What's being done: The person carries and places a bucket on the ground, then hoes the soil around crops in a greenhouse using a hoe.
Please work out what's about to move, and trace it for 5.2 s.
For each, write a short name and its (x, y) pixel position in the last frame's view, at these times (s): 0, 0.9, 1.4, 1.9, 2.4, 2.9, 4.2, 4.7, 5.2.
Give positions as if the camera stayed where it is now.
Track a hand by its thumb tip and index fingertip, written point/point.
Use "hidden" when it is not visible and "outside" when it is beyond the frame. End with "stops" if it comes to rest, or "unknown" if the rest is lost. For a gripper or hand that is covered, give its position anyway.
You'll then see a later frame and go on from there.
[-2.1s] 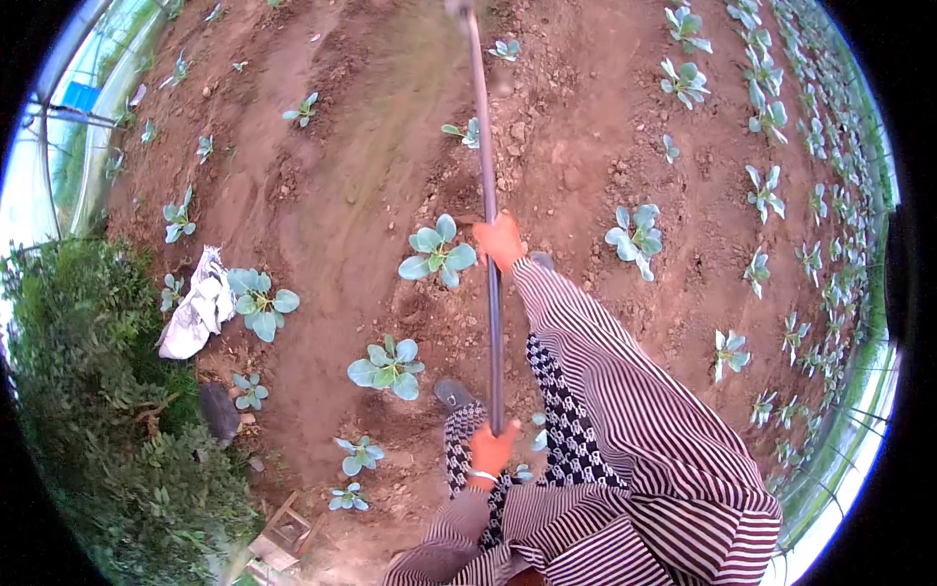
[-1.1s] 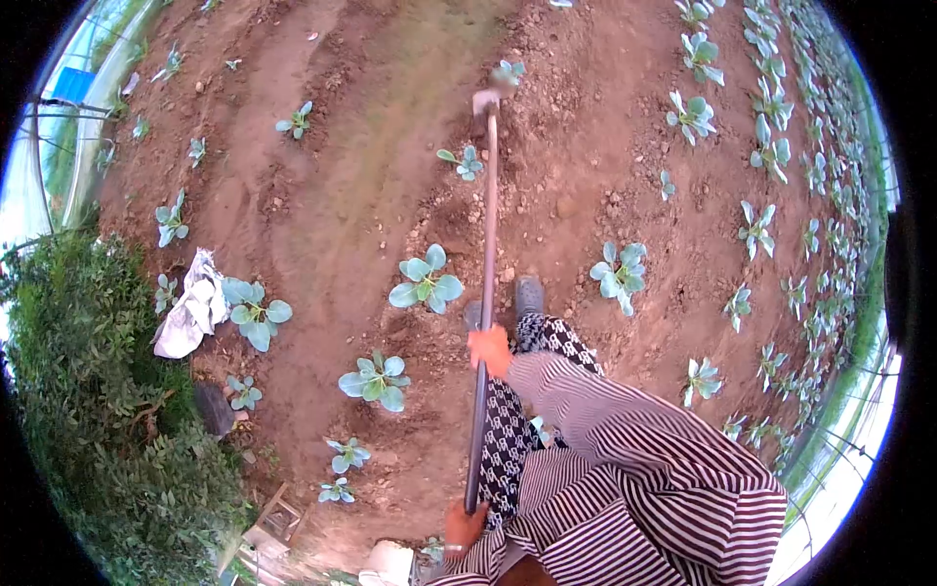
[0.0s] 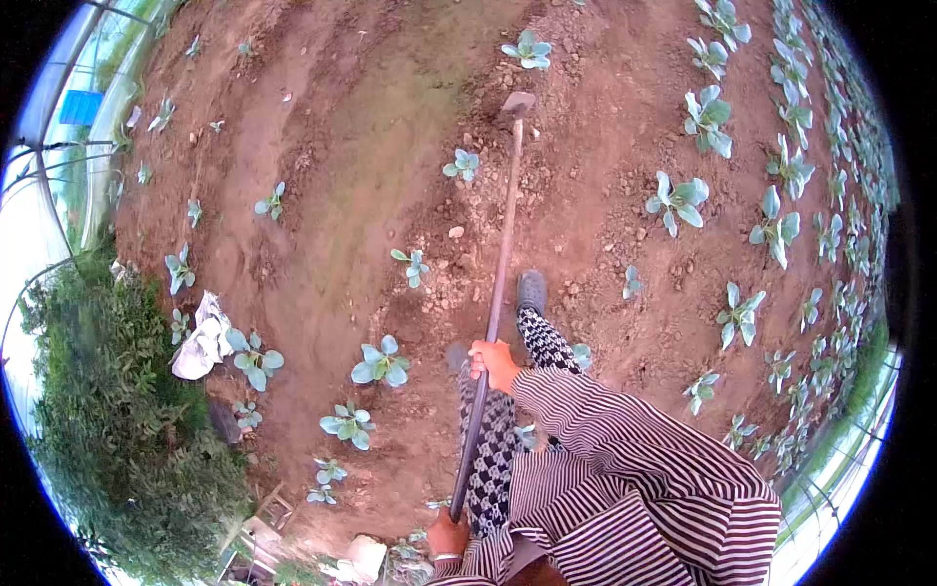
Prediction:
long-handled hoe: (499, 286) (504, 263) (625, 61) (595, 101) (579, 69) (587, 60) (619, 1) outside outside
left hand: (467, 511)/(451, 515) (438, 488)/(426, 491) (600, 291)/(581, 296) (638, 328)/(611, 348) (617, 263)/(593, 282) (585, 287)/(562, 298) (700, 115)/(683, 132) (669, 13)/(657, 18) (736, 3)/(731, 7)
right hand: (470, 351)/(481, 350) (468, 323)/(482, 329) (609, 78)/(619, 77) (579, 143)/(585, 150) (570, 95)/(573, 103) (571, 89)/(580, 91) (619, 16)/(625, 19) outside outside

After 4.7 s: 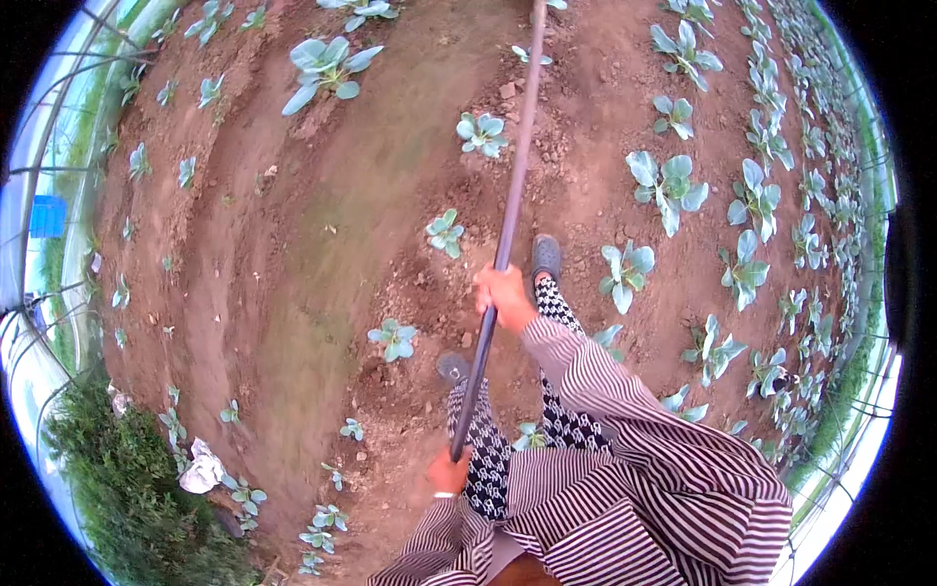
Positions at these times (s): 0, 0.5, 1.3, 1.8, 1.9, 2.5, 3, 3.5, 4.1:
long-handled hoe: (511, 220) (541, 227) (538, 227) (561, 40) (576, 55) (591, 68) (591, 92) outside outside
left hand: (471, 449)/(456, 453) (550, 474)/(531, 487) (531, 475)/(512, 484) (630, 220)/(616, 238) (662, 211)/(656, 236) (675, 251)/(662, 271) (662, 274)/(646, 294) (646, 115)/(635, 130) (715, 57)/(714, 72)
right hand: (481, 274)/(486, 277) (524, 284)/(531, 286) (516, 292)/(529, 294) (559, 60)/(564, 68) (572, 83)/(577, 91) (595, 94)/(602, 97) (586, 133)/(589, 131) outside (617, 8)/(622, 12)

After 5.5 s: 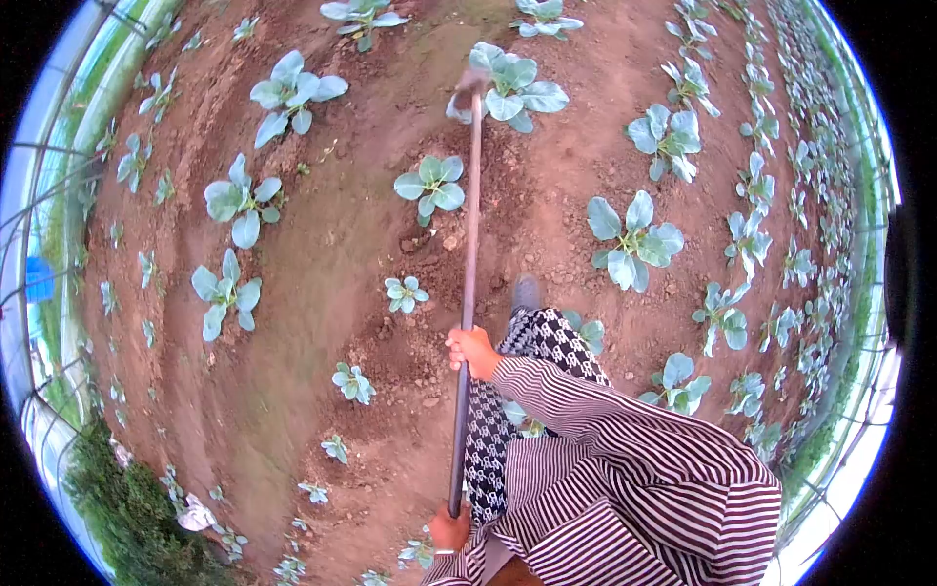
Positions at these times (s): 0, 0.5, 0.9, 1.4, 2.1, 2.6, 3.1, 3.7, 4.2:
long-handled hoe: (470, 278) (554, 96) (570, 136) (558, 129) (600, 2) (611, 9) (608, 37) outside outside
left hand: (468, 505)/(456, 512) (587, 296)/(571, 310) (612, 350)/(591, 369) (607, 318)/(583, 338) (652, 106)/(640, 120) (685, 95)/(676, 108) (682, 135)/(668, 143) (679, 27)/(679, 34) (698, 20)/(694, 28)
right hand: (448, 339)/(456, 340) (545, 119)/(548, 126) (559, 173)/(565, 175) (545, 167)/(550, 172) (593, 20)/(596, 23) (612, 20)/(616, 24) (606, 49)/(611, 52) outside outside

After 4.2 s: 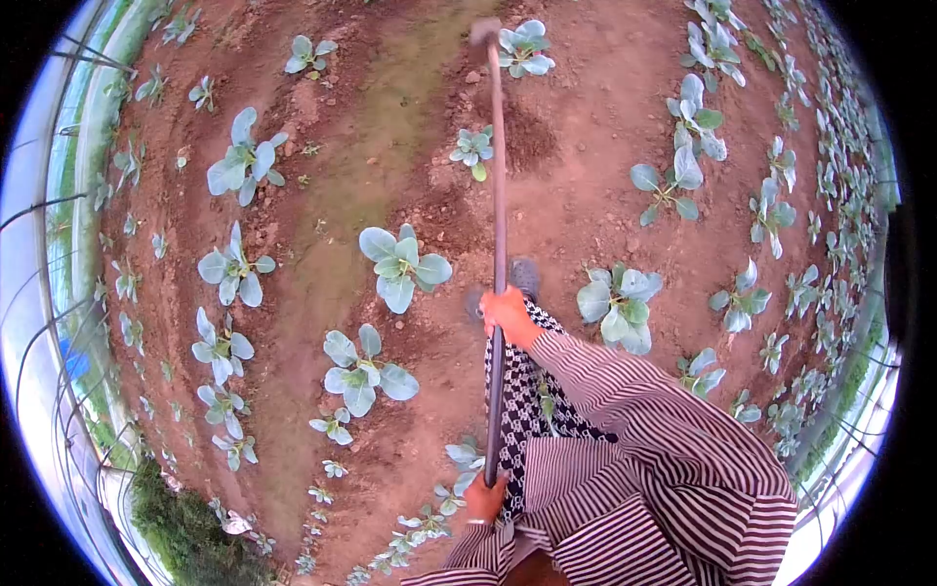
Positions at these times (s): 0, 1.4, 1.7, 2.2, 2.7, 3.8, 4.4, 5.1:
long-handled hoe: (499, 242) (598, 99) (580, 51) (593, 86) outside outside outside outside
left hand: (507, 474)/(492, 479) (655, 328)/(630, 350) (653, 257)/(633, 278) (607, 328)/(588, 348) (688, 94)/(677, 111) (716, 113)/(705, 125) (734, 9)/(733, 22) outside/(734, 10)
right hand: (483, 296)/(490, 301) (587, 137)/(593, 142) (575, 90)/(582, 95) (578, 131)/(588, 132) outside (626, 2)/(631, 4) outside outside

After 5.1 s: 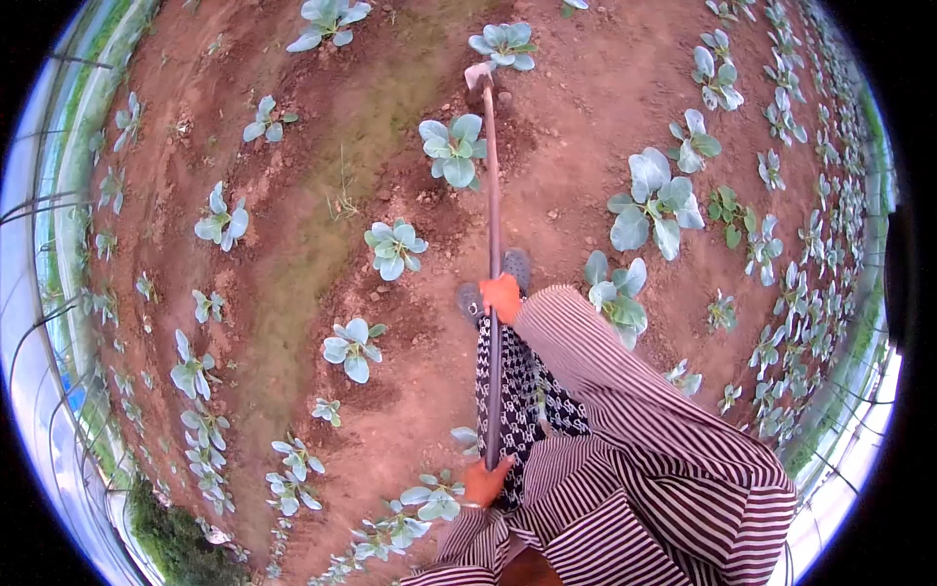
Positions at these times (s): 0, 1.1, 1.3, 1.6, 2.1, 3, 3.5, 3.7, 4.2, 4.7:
long-handled hoe: (495, 246) (592, 105) (592, 87) (580, 81) (590, 42) outside (648, 8) outside outside outside
left hand: (511, 460)/(496, 473) (654, 327)/(630, 353) (641, 319)/(620, 342) (635, 271)/(612, 294) (612, 266)/(593, 284) (728, 96)/(719, 109) (729, 126)/(715, 138) (706, 74)/(694, 84) (735, 7)/(731, 19) (757, 18)/(754, 24)
right hand: (482, 282)/(486, 292) (584, 144)/(589, 148) (587, 121)/(593, 128) (567, 115)/(572, 121) (586, 64)/(591, 68) outside/(646, 3) (644, 25)/(650, 27) outside outside outside

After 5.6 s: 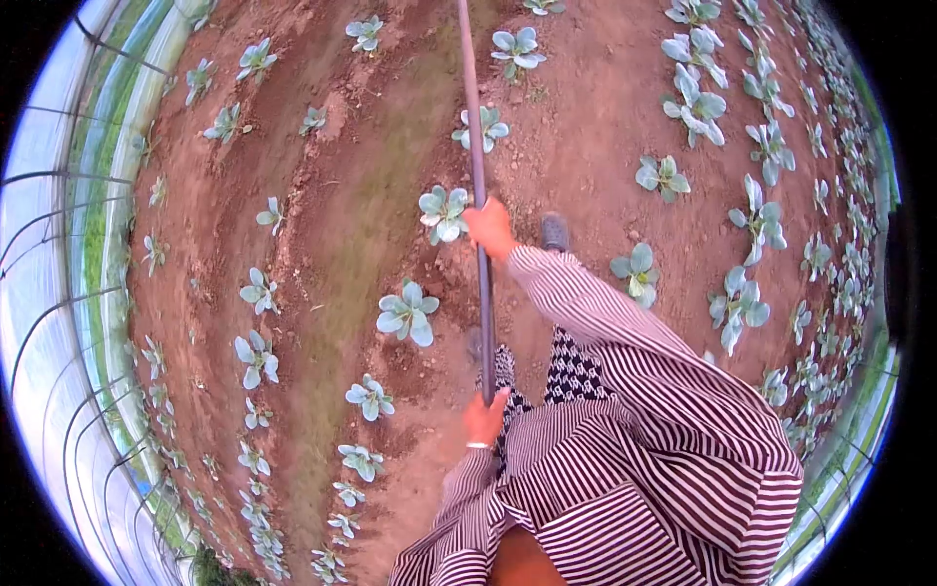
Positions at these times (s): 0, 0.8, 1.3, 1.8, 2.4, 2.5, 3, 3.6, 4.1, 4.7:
long-handled hoe: (479, 176) (517, 163) (512, 158) (561, 73) (556, 52) (558, 49) (555, 34) outside outside outside
left hand: (506, 391)/(495, 400) (559, 360)/(545, 374) (523, 394)/(509, 406) (618, 189)/(603, 212) (623, 179)/(609, 198) (622, 163)/(612, 184) (604, 181)/(590, 198) (657, 27)/(657, 37) (649, 48)/(642, 62) (630, 14)/(622, 25)
right hand: (472, 219)/(477, 223) (512, 203)/(519, 210) (500, 206)/(507, 209) (556, 104)/(560, 113) (551, 84)/(554, 90) (556, 81)/(559, 88) (548, 58)/(553, 63) (583, 16)/(587, 23) (579, 9)/(585, 14) outside

